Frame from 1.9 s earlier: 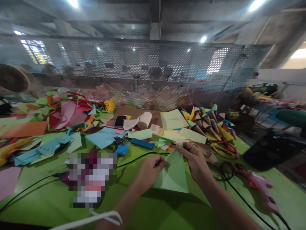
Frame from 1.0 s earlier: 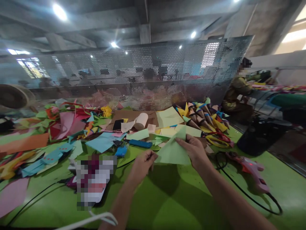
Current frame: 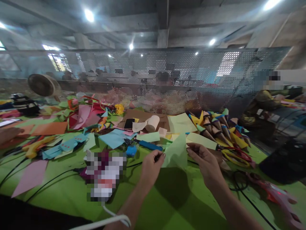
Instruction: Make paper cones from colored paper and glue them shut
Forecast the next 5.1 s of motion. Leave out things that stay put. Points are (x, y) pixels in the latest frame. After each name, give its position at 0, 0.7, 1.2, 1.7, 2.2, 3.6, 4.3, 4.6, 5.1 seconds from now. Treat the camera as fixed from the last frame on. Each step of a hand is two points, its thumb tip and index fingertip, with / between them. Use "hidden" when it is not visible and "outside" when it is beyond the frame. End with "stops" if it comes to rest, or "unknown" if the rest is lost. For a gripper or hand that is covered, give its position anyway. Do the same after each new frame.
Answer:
light green folded paper: (176, 155) (180, 148) (179, 153) (179, 153) (180, 149) (176, 157) (178, 152) stops
left hand: (164, 154)/(164, 160) (163, 150)/(167, 150) (164, 149)/(167, 150) (165, 150)/(168, 148) (168, 152)/(172, 145) (165, 150)/(167, 152) (170, 154)/(173, 147) stops
right hand: (188, 149)/(188, 145) (173, 153)/(173, 150) (173, 150)/(171, 147) (174, 151)/(171, 149) (174, 150)/(172, 149) (171, 155)/(171, 153) stops

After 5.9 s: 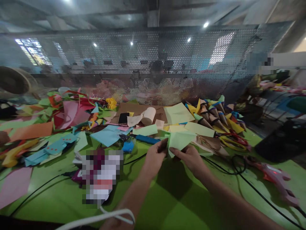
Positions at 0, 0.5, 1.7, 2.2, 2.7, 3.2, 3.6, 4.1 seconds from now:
light green folded paper: (179, 141) (181, 141) (181, 140) (185, 144) (176, 144) (183, 146) (180, 147) (179, 148)
left hand: (171, 150)/(173, 138) (171, 150)/(174, 139) (173, 154)/(175, 139) (165, 153)/(170, 138) (160, 147)/(166, 139) (158, 147)/(165, 139) (157, 144)/(167, 141) (158, 147)/(169, 142)
right hand: (169, 148)/(171, 151) (169, 147)/(173, 154) (170, 146)/(171, 150) (172, 145)/(174, 145) (183, 140)/(183, 135) (188, 143)/(188, 138) (193, 134)/(186, 129) (184, 141)/(184, 142)

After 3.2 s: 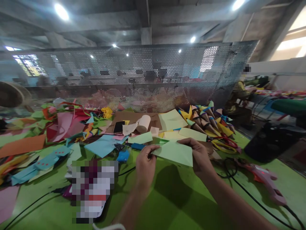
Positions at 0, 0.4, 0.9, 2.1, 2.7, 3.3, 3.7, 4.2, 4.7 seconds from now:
light green folded paper: (175, 153) (172, 154) (171, 155) (172, 156) (171, 155) (171, 156) (171, 161) (174, 164) (174, 158)
left hand: (152, 155)/(159, 147) (151, 152)/(160, 149) (152, 155)/(162, 150) (157, 151)/(157, 149) (156, 146)/(158, 147) (158, 150)/(160, 152) (164, 155)/(166, 160) (164, 156)/(167, 159) (156, 151)/(159, 150)
right hand: (180, 150)/(179, 144) (183, 141)/(177, 136) (175, 148)/(176, 149) (175, 147)/(176, 150) (176, 147)/(177, 148) (175, 149)/(175, 150) (172, 153)/(172, 154) (169, 155)/(170, 155) (174, 149)/(176, 150)

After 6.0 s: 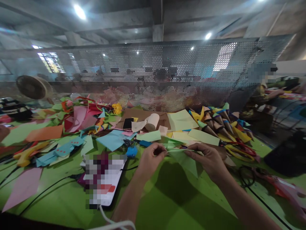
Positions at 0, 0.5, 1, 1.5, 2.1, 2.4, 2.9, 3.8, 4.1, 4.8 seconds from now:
light green folded paper: (182, 158) (183, 161) (184, 166) (182, 166) (175, 147) (175, 147) (184, 161) (183, 167) (180, 164) (179, 161)
left hand: (166, 152)/(165, 153) (169, 154)/(172, 155) (169, 155)/(172, 159) (170, 157)/(172, 161) (163, 145)/(162, 152) (163, 145)/(161, 152) (175, 155)/(171, 161) (177, 157)/(174, 162) (175, 154)/(173, 158) (172, 152)/(171, 149)
right hand: (185, 151)/(187, 152) (183, 154)/(183, 154) (182, 154)/(181, 155) (180, 154)/(180, 156) (180, 154)/(179, 154) (184, 150)/(181, 144) (187, 153)/(183, 152) (183, 156)/(179, 154) (181, 156)/(177, 154) (184, 154)/(182, 149)

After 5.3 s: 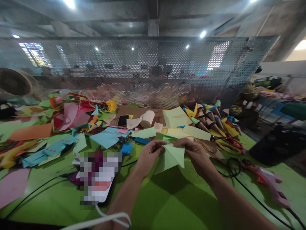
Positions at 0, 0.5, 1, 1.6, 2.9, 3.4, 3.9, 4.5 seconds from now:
light green folded paper: (171, 157) (171, 153) (172, 157) (176, 157) (176, 157) (175, 156) (175, 156) (169, 146)
left hand: (166, 148)/(166, 144) (164, 146)/(163, 144) (166, 148)/(163, 147) (167, 150)/(168, 150) (163, 150)/(168, 150) (164, 150)/(167, 150) (164, 151)/(167, 151) (161, 145)/(162, 143)
right hand: (179, 150)/(176, 146) (178, 145)/(177, 141) (183, 145)/(182, 143) (185, 142)/(183, 138) (182, 142)/(182, 145) (183, 141)/(183, 144) (185, 139)/(187, 146) (180, 145)/(178, 132)

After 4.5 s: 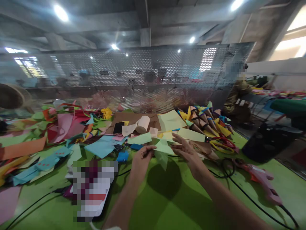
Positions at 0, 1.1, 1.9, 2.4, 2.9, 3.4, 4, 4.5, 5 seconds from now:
light green folded paper: (164, 151) (166, 154) (166, 156) (162, 154) (161, 155) (167, 163) (166, 159) (160, 157) (159, 157)
left hand: (155, 151)/(156, 149) (159, 152)/(159, 151) (164, 155)/(164, 152) (157, 151)/(159, 151) (160, 156)/(160, 156) (162, 160)/(163, 161) (161, 159)/(162, 157) (159, 152)/(160, 154) (154, 148)/(155, 151)
right hand: (173, 149)/(171, 137) (168, 150)/(171, 150) (170, 149)/(172, 146) (166, 153)/(169, 152) (163, 156)/(164, 155) (164, 154)/(165, 154) (165, 153)/(164, 151) (163, 157)/(164, 156) (166, 155)/(166, 153)

